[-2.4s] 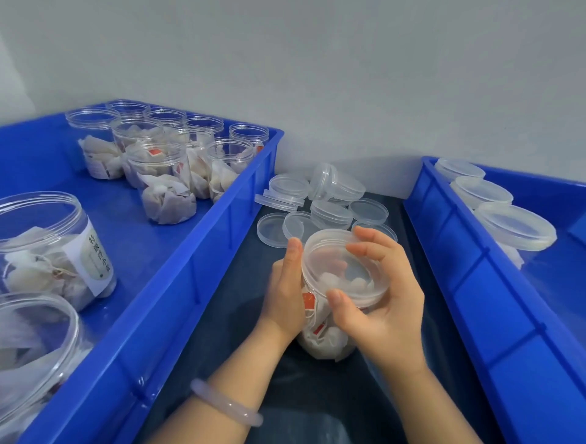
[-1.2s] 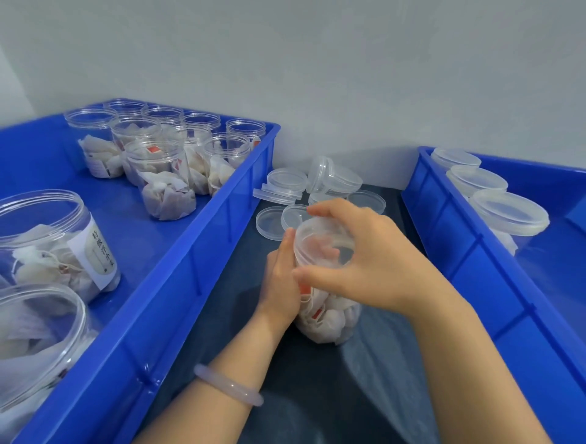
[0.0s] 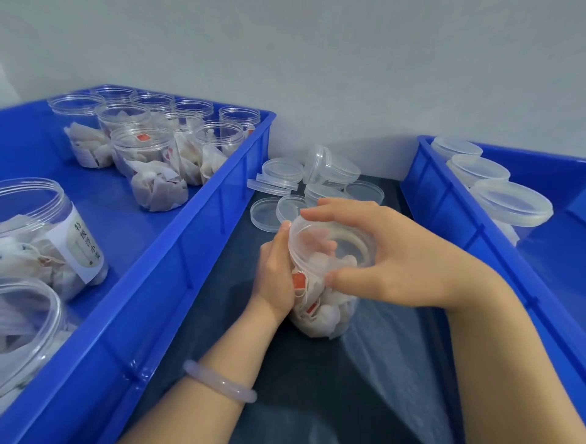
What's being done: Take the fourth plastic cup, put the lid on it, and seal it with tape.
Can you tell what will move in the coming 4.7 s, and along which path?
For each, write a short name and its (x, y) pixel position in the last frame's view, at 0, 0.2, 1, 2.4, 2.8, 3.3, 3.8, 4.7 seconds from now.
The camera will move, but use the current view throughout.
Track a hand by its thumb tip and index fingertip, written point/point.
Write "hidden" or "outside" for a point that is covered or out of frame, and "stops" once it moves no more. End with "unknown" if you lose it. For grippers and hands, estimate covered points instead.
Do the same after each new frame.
clear plastic cup of tea bags: (325, 291) (325, 290) (321, 289) (304, 245) (303, 235) stops
translucent round plastic lid: (331, 243) (329, 239) (326, 240) (308, 209) stops
roll of clear yellowish tape: hidden hidden hidden (368, 250) (371, 266) (370, 271) (366, 278) (364, 274)
left hand: (288, 220)/(330, 237) (288, 217)/(330, 234) (274, 209)/(341, 235) (341, 243)/(285, 178) (367, 262)/(360, 241) (341, 264)/(340, 264) (343, 274)/(361, 252) (341, 275)/(346, 272)
right hand: (317, 276)/(290, 212) (280, 261)/(334, 231) (291, 288)/(294, 206) (371, 261)/(366, 269) (396, 264)/(368, 275) (383, 269)/(367, 284) (382, 269)/(369, 286) (373, 268)/(372, 288)

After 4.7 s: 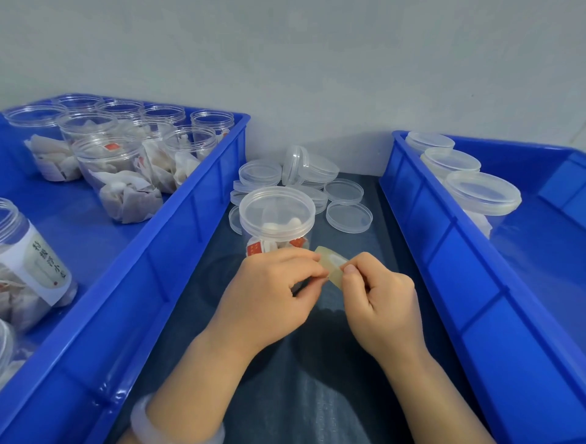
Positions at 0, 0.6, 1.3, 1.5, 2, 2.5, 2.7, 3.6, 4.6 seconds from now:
left hand: (319, 277)/(325, 273) (310, 275)/(308, 279) (318, 278)/(313, 288) (310, 271)/(313, 273) (315, 283)/(328, 272) (321, 279)/(324, 276) (319, 281)/(319, 282) (324, 288)/(337, 263) (317, 284)/(325, 276)
right hand: (351, 268)/(351, 287) (341, 271)/(355, 298) (336, 277)/(356, 301) (328, 279)/(346, 306) (342, 280)/(351, 297) (348, 273)/(356, 295) (343, 274)/(352, 296) (352, 270)/(353, 293) (327, 287)/(332, 294)

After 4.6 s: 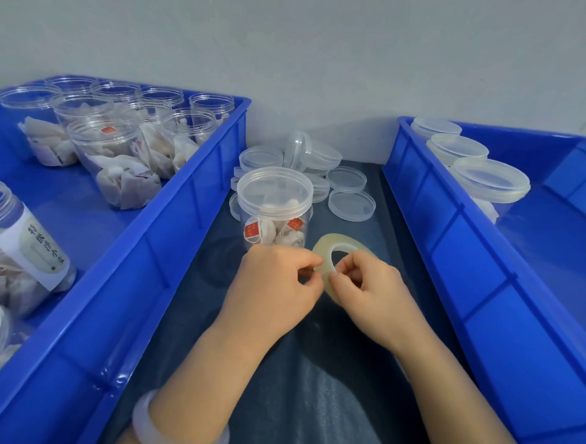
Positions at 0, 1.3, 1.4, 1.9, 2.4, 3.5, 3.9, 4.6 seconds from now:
roll of clear yellowish tape: (348, 266) (346, 270) (347, 269) (347, 269) (346, 268) (367, 278) (359, 275) (352, 270)
left hand: (319, 271)/(328, 263) (324, 272)/(325, 270) (314, 268)/(325, 263) (315, 275)/(319, 277) (310, 264)/(320, 254) (324, 279)/(331, 272) (320, 272)/(325, 273) (323, 269)/(327, 256)
right hand: (330, 274)/(335, 281) (331, 271)/(341, 281) (336, 272)/(344, 282) (338, 272)/(345, 279) (343, 272)/(345, 279) (340, 271)/(338, 296) (334, 261)/(341, 294) (334, 258)/(338, 293)

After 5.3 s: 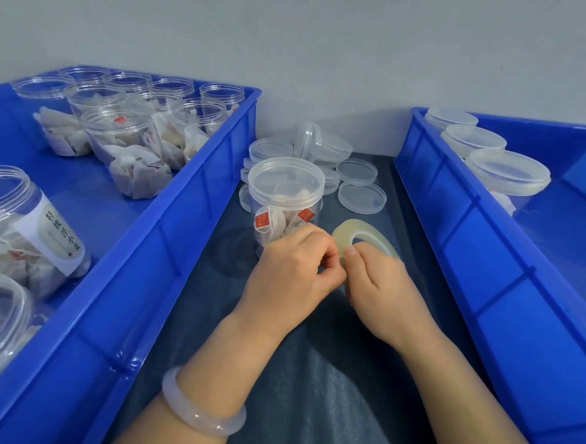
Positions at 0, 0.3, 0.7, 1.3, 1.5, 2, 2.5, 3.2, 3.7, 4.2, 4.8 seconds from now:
roll of clear yellowish tape: (365, 257) (362, 256) (367, 254) (374, 256) (378, 255) (374, 260) (373, 260) (364, 258) (356, 263) (362, 264) (354, 259)
left hand: (331, 256)/(326, 259) (321, 248)/(321, 248) (347, 249)/(343, 234) (337, 254)/(345, 236) (333, 252)/(341, 241) (331, 257)/(331, 263) (331, 258)/(322, 267) (323, 253)/(318, 259) (341, 268)/(340, 230) (324, 263)/(326, 265) (320, 257)/(325, 259)
right hand: (347, 247)/(353, 281) (348, 241)/(351, 281) (346, 242)/(346, 275) (350, 245)/(348, 271) (349, 245)/(347, 267) (344, 248)/(349, 278) (341, 250)/(351, 280) (342, 247)/(357, 283) (347, 255)/(349, 285) (344, 254)/(354, 289) (340, 251)/(347, 286)

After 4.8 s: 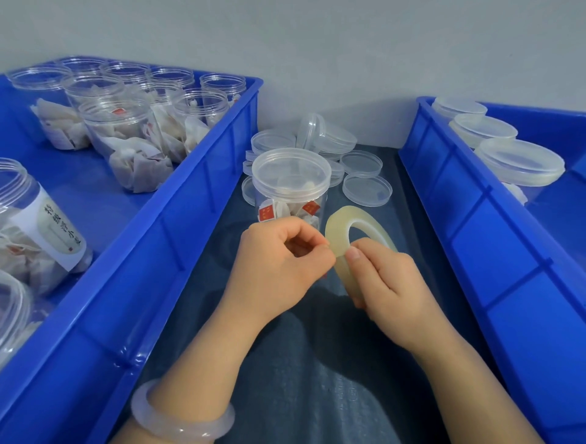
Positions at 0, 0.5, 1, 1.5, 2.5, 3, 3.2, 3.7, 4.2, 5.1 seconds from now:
clear plastic cup of tea bags: (290, 204) (290, 204) (290, 204) (290, 204) (290, 204) (290, 204) (290, 204) (288, 211) (290, 235) (283, 254)
translucent round plastic lid: (291, 172) (291, 172) (291, 172) (291, 172) (291, 172) (291, 172) (291, 172) (291, 171) (291, 178) (289, 191)
roll of clear yellowish tape: (362, 253) (359, 248) (361, 246) (359, 254) (361, 267) (352, 324) (352, 330) (374, 230) (368, 194) (369, 228)
left hand: (326, 251)/(332, 252) (342, 256)/(342, 258) (348, 272)/(343, 258) (335, 269)/(323, 274) (322, 240)/(325, 237) (342, 247)/(342, 233) (344, 243)/(332, 233) (319, 211)/(254, 143) (310, 205)/(270, 160) (308, 221)/(285, 178)
right hand: (347, 244)/(354, 280) (340, 261)/(350, 280) (334, 264)/(340, 282) (329, 266)/(335, 294) (324, 272)/(333, 290) (353, 264)/(352, 270) (360, 246)/(323, 267) (346, 207)/(338, 205) (338, 201)/(332, 204) (316, 209)/(340, 216)

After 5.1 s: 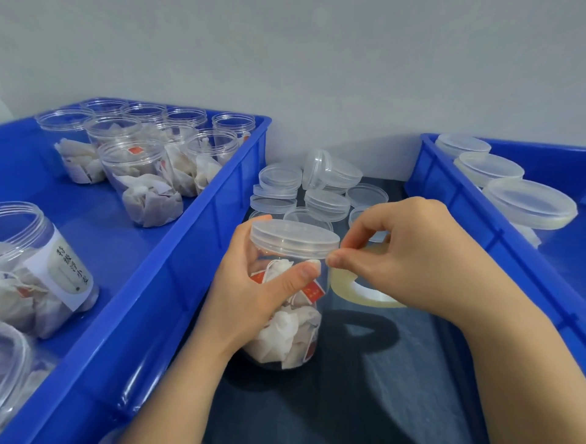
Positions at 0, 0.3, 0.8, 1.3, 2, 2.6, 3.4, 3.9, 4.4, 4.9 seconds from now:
clear plastic cup of tea bags: (287, 302) (286, 306) (277, 297) (268, 305) (280, 321) (283, 305) (260, 293) (275, 297) (281, 303) (285, 315)
translucent round plastic lid: (295, 237) (295, 240) (277, 237) (265, 238) (276, 246) (286, 241) (255, 233) (271, 235) (277, 239) (279, 241)
roll of clear yellowish tape: (375, 277) (376, 273) (359, 267) (367, 269) (367, 242) (367, 250) (340, 254) (350, 247) (361, 252) (366, 244)
left hand: (313, 270)/(290, 222) (316, 274)/(290, 226) (324, 273)/(268, 210) (287, 256)/(257, 215) (284, 263)/(280, 230) (295, 265)/(268, 212) (290, 257)/(233, 204) (308, 274)/(255, 208) (298, 274)/(266, 209) (275, 272)/(277, 222)
right hand: (321, 257)/(346, 264) (323, 261)/(354, 259) (344, 259)/(328, 236) (356, 222)/(339, 252) (323, 243)/(330, 251) (334, 258)/(329, 243) (301, 254)/(291, 224) (322, 248)/(313, 239) (326, 263)/(319, 235) (345, 256)/(332, 237)

